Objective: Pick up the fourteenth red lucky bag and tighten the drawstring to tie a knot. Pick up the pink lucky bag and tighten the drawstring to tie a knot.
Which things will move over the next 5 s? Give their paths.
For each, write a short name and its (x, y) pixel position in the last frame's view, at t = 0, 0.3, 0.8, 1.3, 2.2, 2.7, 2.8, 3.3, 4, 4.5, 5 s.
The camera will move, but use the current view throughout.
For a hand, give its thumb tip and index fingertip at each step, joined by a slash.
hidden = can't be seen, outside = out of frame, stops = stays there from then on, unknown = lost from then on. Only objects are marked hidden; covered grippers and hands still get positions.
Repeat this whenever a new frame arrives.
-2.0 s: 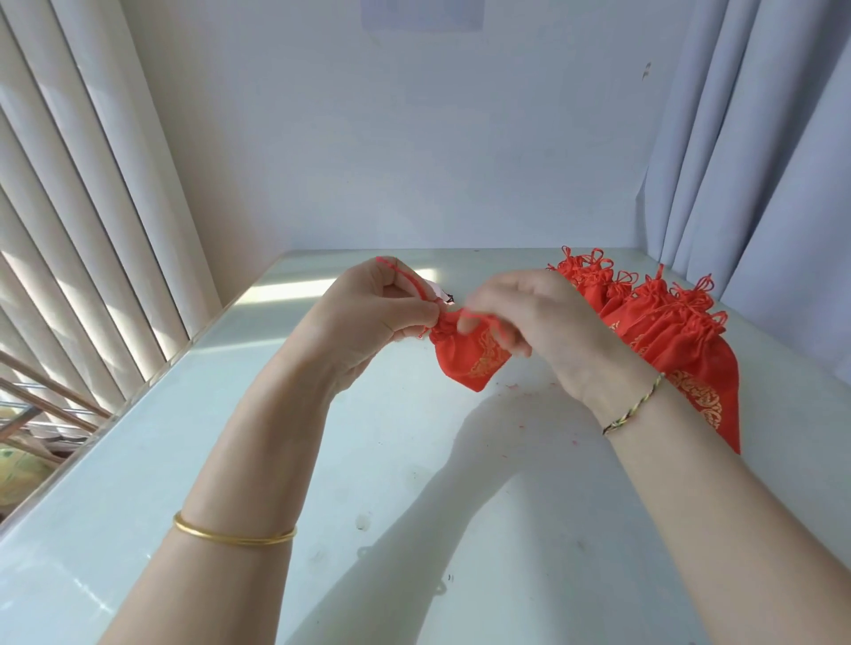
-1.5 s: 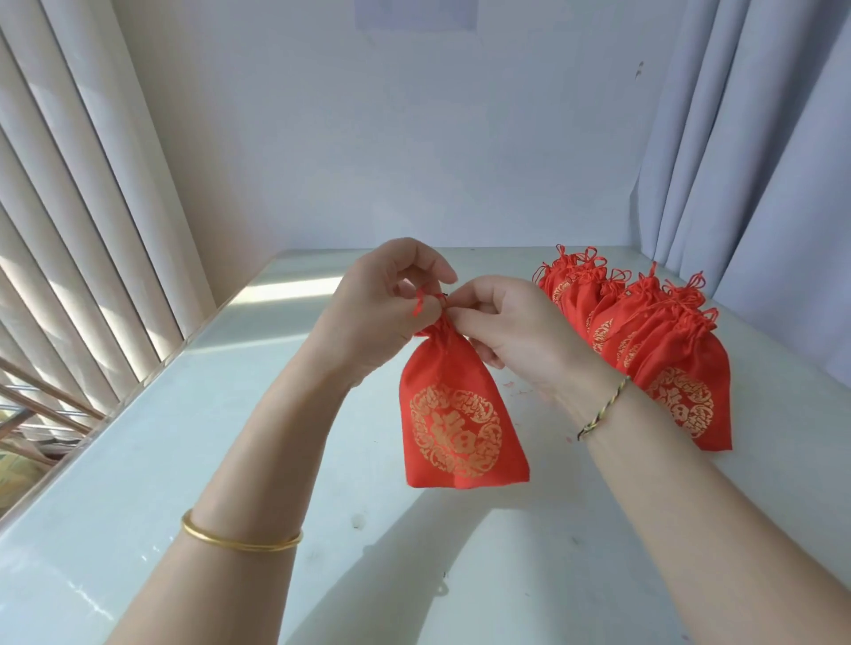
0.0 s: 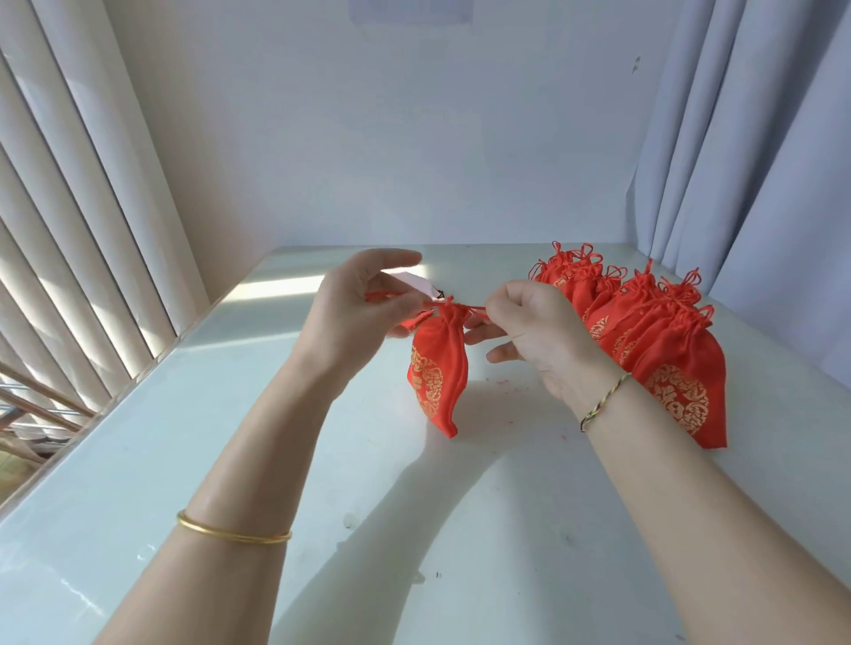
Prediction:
red drawstring bag with gold emblem: (437, 368) (486, 375) (743, 425) (721, 410) (700, 387) stops
pink bag with black drawstring: (416, 283) (416, 283) (416, 283) (416, 283) (416, 283) (416, 283) (408, 281) (461, 342) (453, 358) (437, 330) (440, 393)
left hand: (415, 301)/(419, 256) (477, 344)/(471, 337) (686, 404)/(660, 379) (655, 373)/(641, 363) (421, 359)/(429, 337) (414, 321)/(432, 301) (411, 310)/(421, 292) (415, 277)/(443, 268) (372, 284)/(382, 299) (276, 244)/(302, 282) (445, 244)/(450, 254)
right hand: (485, 309)/(482, 319) (513, 294)/(509, 300) (718, 394)/(729, 394) (722, 384)/(734, 376) (514, 353)/(516, 338) (480, 366)/(480, 346) (481, 365)/(480, 345) (480, 291)/(494, 269) (495, 298)/(495, 316) (552, 249)/(560, 272) (527, 193)/(520, 223)

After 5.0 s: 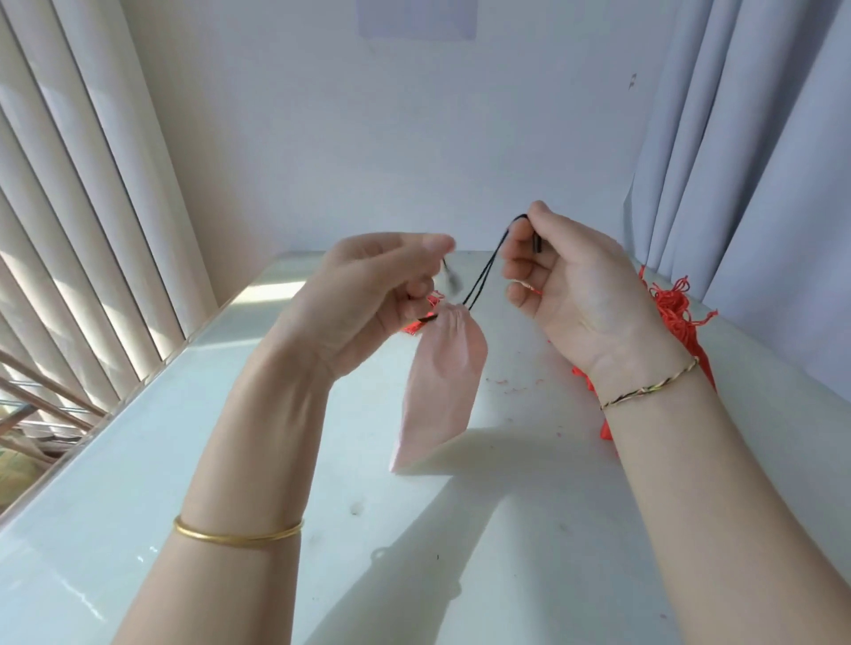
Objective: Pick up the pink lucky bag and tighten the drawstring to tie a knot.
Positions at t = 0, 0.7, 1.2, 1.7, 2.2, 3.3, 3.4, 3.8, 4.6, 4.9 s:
pink bag with black drawstring: (444, 379) (463, 371) (467, 359) (473, 348) (467, 377) (434, 325) (433, 305) (454, 385) (497, 397) (491, 357)
left hand: (448, 249)/(453, 258) (467, 268)/(478, 289) (444, 254)/(460, 261) (441, 280)/(455, 266) (436, 260)/(456, 240) (385, 234)/(410, 247) (374, 228)/(396, 242) (430, 256)/(448, 264) (445, 272)/(466, 299) (438, 286)/(452, 283)
right hand: (524, 203)/(517, 230) (510, 236)/(477, 246) (481, 254)/(480, 277) (451, 290)/(440, 270) (451, 272)/(431, 285) (515, 263)/(514, 268) (519, 281)/(521, 283) (494, 257)/(496, 263) (456, 284)/(457, 278) (475, 279)/(479, 289)

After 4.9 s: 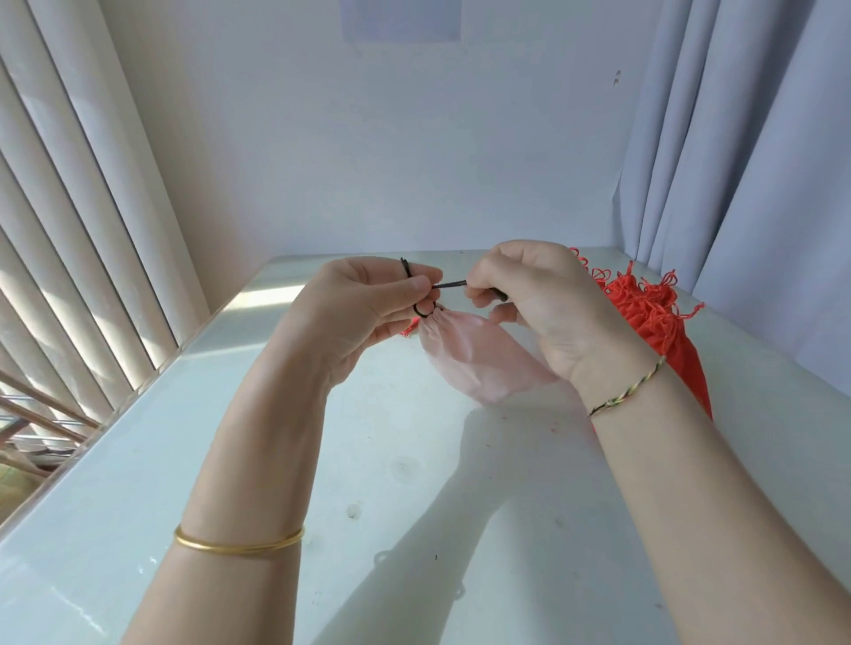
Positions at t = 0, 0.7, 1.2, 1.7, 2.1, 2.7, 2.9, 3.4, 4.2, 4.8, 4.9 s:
pink bag with black drawstring: (483, 356) (482, 402) (430, 401) (388, 404) (390, 401) (462, 399) (479, 388) (684, 410) (663, 395) (679, 379) (679, 379)
left hand: (427, 287)/(441, 284) (425, 284)/(440, 244) (430, 276)/(439, 227) (388, 260)/(383, 232) (374, 260)/(364, 234) (452, 325)/(459, 295) (489, 358)/(489, 339) (683, 373)/(662, 356) (640, 378)/(611, 354) (487, 356)/(476, 327) (437, 351)/(432, 327)
right hand: (463, 279)/(468, 289) (446, 282)/(433, 292) (441, 279)/(428, 286) (462, 310)/(458, 318) (461, 315)/(457, 322) (485, 277)/(481, 279) (514, 279)/(504, 285) (711, 393)/(728, 394) (711, 371)/(706, 346) (588, 324)/(583, 291) (515, 325)/(511, 300)

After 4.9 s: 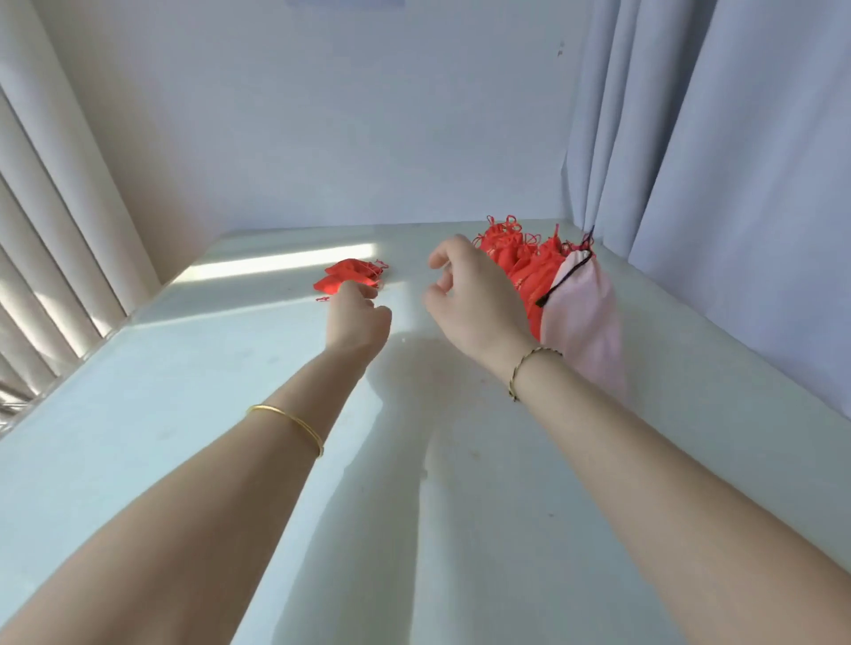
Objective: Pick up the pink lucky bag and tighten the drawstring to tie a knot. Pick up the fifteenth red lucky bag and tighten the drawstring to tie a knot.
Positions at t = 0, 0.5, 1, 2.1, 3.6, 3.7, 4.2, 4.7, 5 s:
small plain red drawstring bag: (351, 271) (354, 272) (365, 313) (358, 360) (342, 345) (339, 340) (351, 369) (365, 349) (349, 322)
left hand: (374, 313)/(370, 291) (354, 287)/(345, 285) (342, 274)/(349, 282) (274, 316)/(284, 314) (335, 271)/(348, 274) (343, 283)/(355, 279) (346, 286)/(365, 268) (329, 266)/(333, 265) (291, 246)/(307, 260)
right hand: (434, 281)/(433, 259) (382, 286)/(384, 277) (384, 286)/(369, 262) (438, 316)/(416, 307) (346, 300)/(351, 307) (339, 297)/(349, 320) (351, 284)/(335, 287) (376, 278)/(375, 292) (407, 315)/(407, 318)

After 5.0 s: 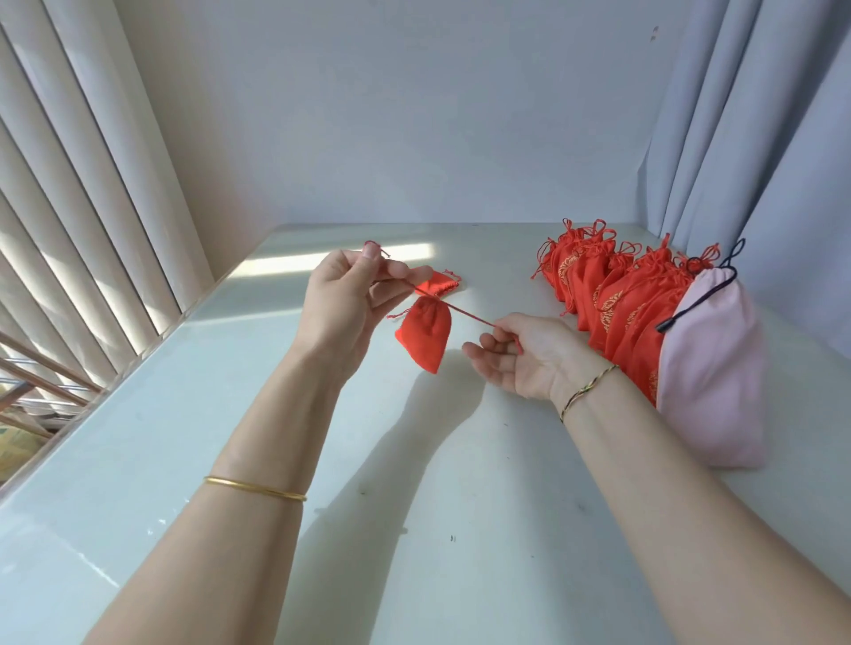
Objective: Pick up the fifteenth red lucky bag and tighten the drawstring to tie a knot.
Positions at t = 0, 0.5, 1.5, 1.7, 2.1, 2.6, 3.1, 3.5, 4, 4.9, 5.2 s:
small plain red drawstring bag: (425, 332) (462, 382) (443, 338) (455, 358) (449, 343) (453, 353) (435, 345) (440, 365) (438, 363) (744, 442) (735, 438)
left hand: (376, 248)/(396, 265) (448, 284)/(464, 311) (436, 295)/(446, 292) (441, 299)/(446, 295) (441, 303)/(434, 277) (443, 294)/(452, 259) (446, 287)/(444, 250) (406, 296)/(406, 285) (388, 292)/(391, 279) (687, 405)/(679, 425) (610, 383)/(618, 401)
right hand: (491, 328)/(496, 334) (462, 252)/(456, 279) (463, 283)/(481, 273) (451, 289)/(462, 284) (455, 297)/(457, 293) (462, 299)/(464, 308) (452, 295)/(454, 298) (469, 331)/(470, 341) (475, 333)/(472, 345) (741, 422)/(736, 406) (747, 427)/(787, 402)

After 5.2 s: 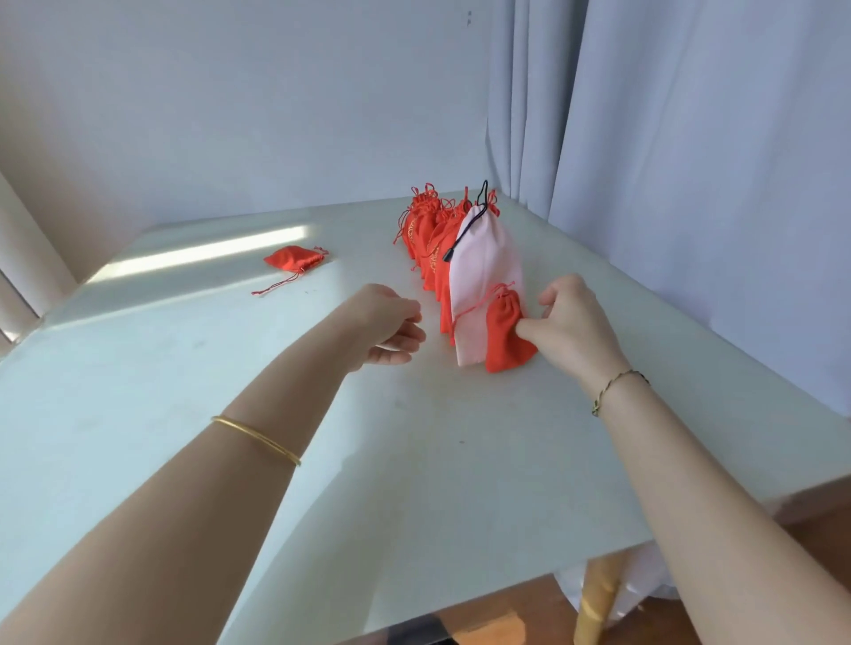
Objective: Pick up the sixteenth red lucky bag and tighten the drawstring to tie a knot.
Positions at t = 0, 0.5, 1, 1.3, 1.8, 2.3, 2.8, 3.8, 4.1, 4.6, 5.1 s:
small plain red drawstring bag: (294, 259) (294, 259) (292, 258) (286, 301) (262, 315) (272, 301) (299, 333) (276, 301) (279, 320) (266, 310) (262, 286)
left hand: (415, 308)/(419, 320) (291, 296)/(313, 289) (257, 292)/(263, 294) (257, 289)/(269, 297) (187, 262)/(203, 262) (152, 263)/(165, 273) (279, 280)/(271, 288) (252, 279)/(253, 265) (242, 278)/(253, 256) (251, 252)/(251, 233) (195, 239)/(203, 255)
right hand: (519, 324)/(542, 301) (355, 277)/(344, 270) (340, 307)/(332, 294) (336, 295)/(331, 277) (309, 296)/(305, 303) (348, 274)/(347, 282) (262, 224)/(250, 243) (273, 240)/(260, 256) (264, 290)/(259, 292) (256, 252)/(252, 267) (319, 252)/(319, 258)

